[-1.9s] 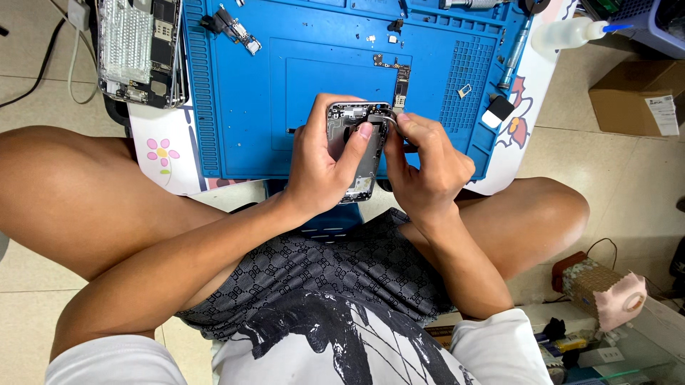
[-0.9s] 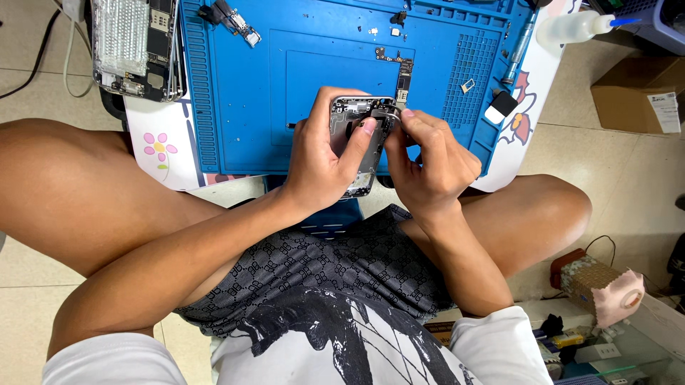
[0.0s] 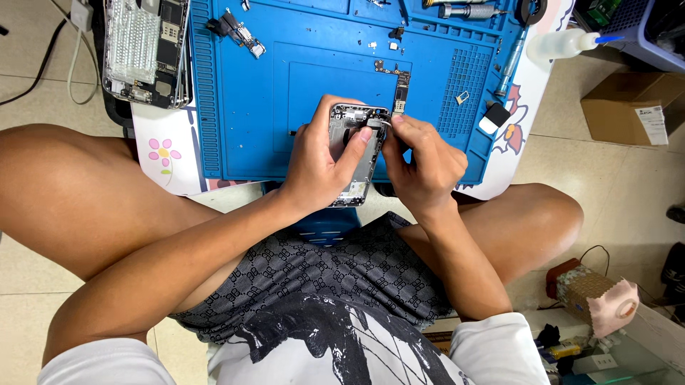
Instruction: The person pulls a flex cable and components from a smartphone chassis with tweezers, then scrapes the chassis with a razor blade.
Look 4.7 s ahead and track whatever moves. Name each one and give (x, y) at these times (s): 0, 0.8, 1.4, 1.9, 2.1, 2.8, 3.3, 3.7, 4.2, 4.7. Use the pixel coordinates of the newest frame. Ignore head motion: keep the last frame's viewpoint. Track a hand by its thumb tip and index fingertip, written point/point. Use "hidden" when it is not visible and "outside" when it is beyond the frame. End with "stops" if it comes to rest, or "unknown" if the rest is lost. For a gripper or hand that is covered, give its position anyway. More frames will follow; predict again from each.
curved metal tweezers: (404, 144) (403, 144) (405, 144) (411, 143) (397, 151) (389, 145) (394, 137) stops
left hand: (366, 128)/(364, 111) (365, 130)/(363, 113) (364, 129)/(362, 112) (366, 129)/(366, 108) (367, 142)/(374, 114) (360, 157)/(369, 118) stops
right hand: (398, 123)/(391, 122) (398, 123)/(389, 124) (392, 124)/(388, 128) (405, 124)/(404, 116) (408, 131)/(384, 119) (386, 136)/(382, 132) (394, 127)/(388, 129) stops

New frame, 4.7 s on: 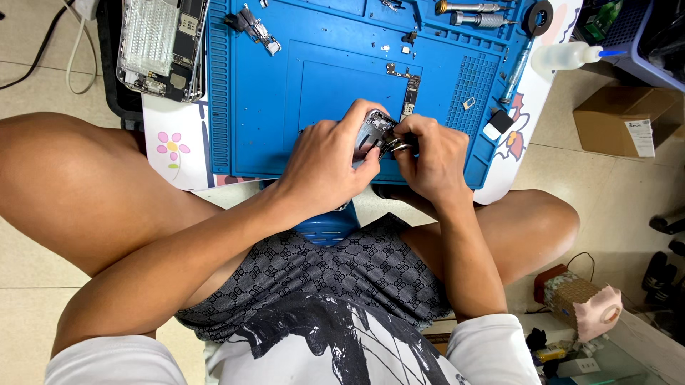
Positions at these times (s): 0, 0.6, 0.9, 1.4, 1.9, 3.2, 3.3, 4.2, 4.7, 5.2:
curved metal tweezers: (407, 143) (407, 143) (440, 138) (463, 134) (493, 148) (419, 173) (420, 173) (418, 170) (430, 162) (420, 172)
black flex cable: (382, 132) (381, 130) (388, 123) (384, 113) (385, 112) (389, 128) (390, 128) (385, 125) stops
left hand: (373, 156)/(384, 117) (373, 150)/(386, 117) (377, 136)/(387, 108) (374, 119)/(369, 79) (376, 114)/(389, 106) (377, 125)/(384, 124) (378, 125)/(383, 124) (390, 131)/(380, 122) stops
right hand: (406, 132)/(400, 130) (404, 128)/(398, 129) (411, 141)/(434, 130) (449, 121)/(450, 119) (481, 232)/(485, 83) (402, 139)/(398, 135) (404, 138)/(398, 135) (403, 135)/(399, 129) stops

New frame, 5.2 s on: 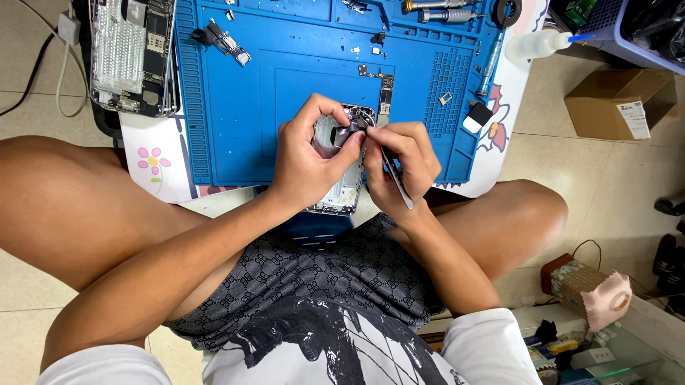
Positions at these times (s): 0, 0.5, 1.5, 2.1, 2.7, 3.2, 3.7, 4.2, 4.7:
silver smartphone chassis: (341, 159) (339, 156) (341, 157) (335, 152) (340, 142) (339, 138) (339, 136) stops
curved metal tweezers: (392, 169) (383, 168) (381, 173) (413, 156) (395, 156) (395, 153) (392, 151) stops
black flex cable: (353, 127) (350, 126) (352, 126) (348, 115) (351, 109) stops
left hand: (360, 133)/(345, 126) (354, 130)/(342, 124) (354, 133)/(344, 124) (339, 122)/(341, 116) (340, 111)/(341, 109) (345, 109)/(349, 108) (349, 109)/(356, 109) (341, 108)/(350, 108) (341, 109)/(348, 106)
right hand: (372, 133)/(367, 128) (364, 131)/(362, 129) (364, 133)/(366, 136) (402, 142)/(389, 122) (359, 137)/(357, 129) (359, 131)/(361, 129) (361, 125)/(359, 124) stops

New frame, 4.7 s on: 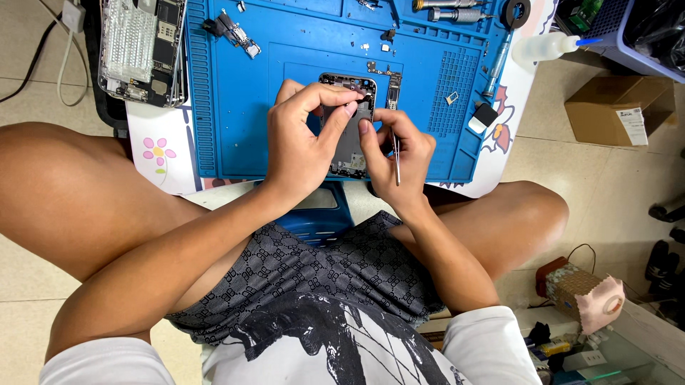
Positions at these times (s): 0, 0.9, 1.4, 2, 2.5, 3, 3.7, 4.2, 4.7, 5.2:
silver smartphone chassis: (346, 126) (349, 125) (349, 126) (364, 120) (494, 67) (511, 66) (506, 73) (436, 85) (392, 113) (376, 122)
curved metal tweezers: (396, 148) (402, 145) (404, 144) (422, 140) (537, 113) (555, 114) (548, 119) (485, 121) (449, 139) (442, 146)
black flex cable: (361, 98) (363, 104) (363, 105) (338, 69) (353, 18) (400, 3) outside stops
left hand: (351, 103)/(359, 100) (350, 106)/(355, 98) (351, 108)/(356, 104) (323, 71)/(323, 60) (342, 18)/(346, 9) outside outside (406, 131)/(402, 94) (366, 142)/(368, 121) (360, 130)/(364, 112)
right hand: (368, 121)/(365, 118) (371, 118)/(370, 115) (370, 120)/(366, 114) (385, 116)/(387, 105) (521, 70)/(510, 67) (548, 69)/(538, 65) (543, 77)/(529, 70) (460, 84)/(458, 77) (421, 110)/(413, 104) (407, 118)/(397, 108)

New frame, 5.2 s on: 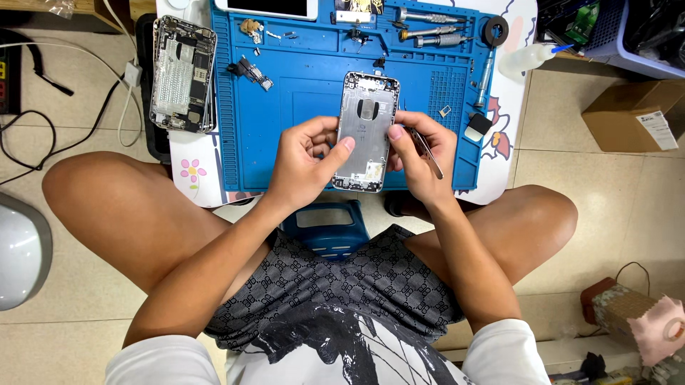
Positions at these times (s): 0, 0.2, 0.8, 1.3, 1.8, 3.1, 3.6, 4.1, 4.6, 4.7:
silver smartphone chassis: (365, 133) (367, 135) (365, 139) (364, 142) (356, 149) (346, 164) (346, 163) (343, 160) (355, 142) (354, 141)
curved metal tweezers: (426, 150) (426, 151) (421, 155) (417, 154) (420, 159) (409, 172) (408, 171) (405, 167) (411, 158) (409, 157)
left hand: (351, 140)/(355, 126) (355, 140)/(359, 128) (353, 154)/(354, 137) (352, 157)/(352, 138) (347, 136)/(349, 118) (319, 132)/(331, 144) (323, 131)/(330, 149) (337, 135)/(334, 148) (351, 137)/(356, 136) (352, 135)/(354, 138)
right hand: (391, 127)/(383, 120) (393, 129)/(386, 121) (389, 133)/(383, 124) (386, 133)/(380, 124) (384, 142)/(377, 135) (370, 155)/(364, 147) (369, 155)/(364, 146) (367, 150)/(361, 143) (377, 138)/(372, 129) (377, 139)/(373, 130)

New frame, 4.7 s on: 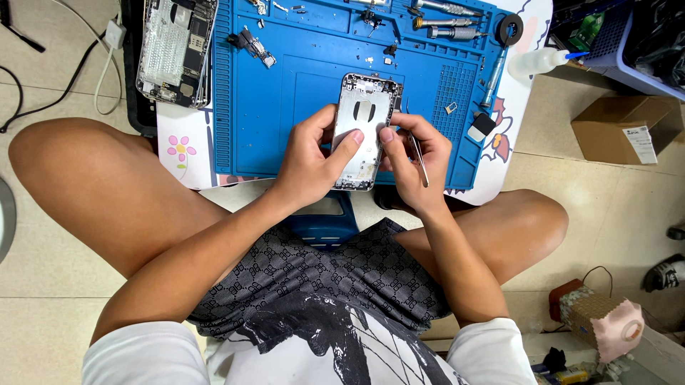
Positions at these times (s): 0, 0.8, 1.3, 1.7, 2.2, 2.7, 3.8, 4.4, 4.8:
silver smartphone chassis: (363, 132) (352, 134) (350, 135) (353, 136) (344, 136) (345, 145) (344, 149) stops
curved metal tweezers: (417, 153) (415, 149) (408, 156) (409, 158) (430, 134) (422, 165) (414, 171) stops
left hand: (363, 125)/(365, 128) (355, 126)/(350, 124) (349, 129)/(347, 126) (353, 139)/(348, 122) (352, 142)/(358, 116) (370, 135)/(369, 134) (374, 134)/(373, 143) stops
right hand: (386, 131)/(382, 121) (382, 131)/(380, 119) (375, 135)/(369, 128) (376, 134)/(372, 125) (435, 125)/(415, 91) (396, 144)/(389, 134) (395, 154)/(399, 153) stops

